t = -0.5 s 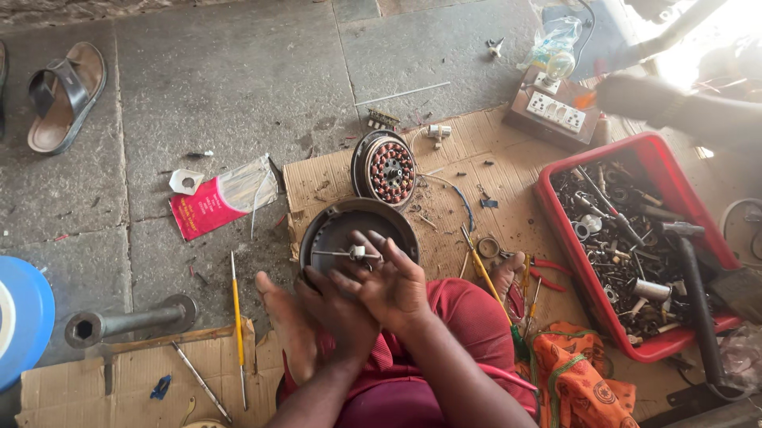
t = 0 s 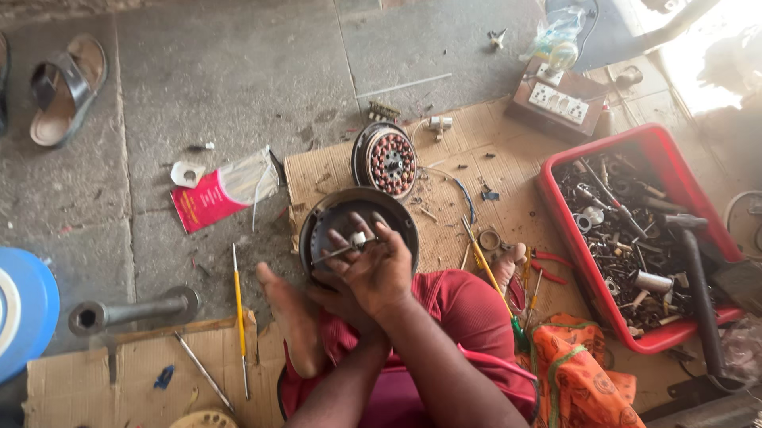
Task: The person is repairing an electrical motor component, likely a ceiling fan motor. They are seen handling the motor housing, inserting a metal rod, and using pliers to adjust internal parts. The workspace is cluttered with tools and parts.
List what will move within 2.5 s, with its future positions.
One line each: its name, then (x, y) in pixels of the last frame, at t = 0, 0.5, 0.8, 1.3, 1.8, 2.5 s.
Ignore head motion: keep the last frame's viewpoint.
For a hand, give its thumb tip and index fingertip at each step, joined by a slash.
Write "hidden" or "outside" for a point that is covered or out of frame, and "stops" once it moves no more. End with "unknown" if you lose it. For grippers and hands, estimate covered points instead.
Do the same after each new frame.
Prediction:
black round motor housing: (358, 235) (365, 224) (365, 225) (366, 224) (367, 234) (382, 247)
thin metal rod with white bushing: (354, 243) (362, 232) (364, 232) (364, 229) hidden hidden
left hand: (358, 260)/(325, 253) (345, 265)/(321, 261) (344, 266)/(318, 260) (357, 264)/(318, 263) (386, 272)/(332, 263) (358, 288)/(336, 211)
right hand: (381, 229)/(366, 212) (383, 223)/(375, 213) (392, 219)/(376, 217) (380, 203)/(367, 205) (349, 213)/(367, 218) (354, 258)/(352, 245)

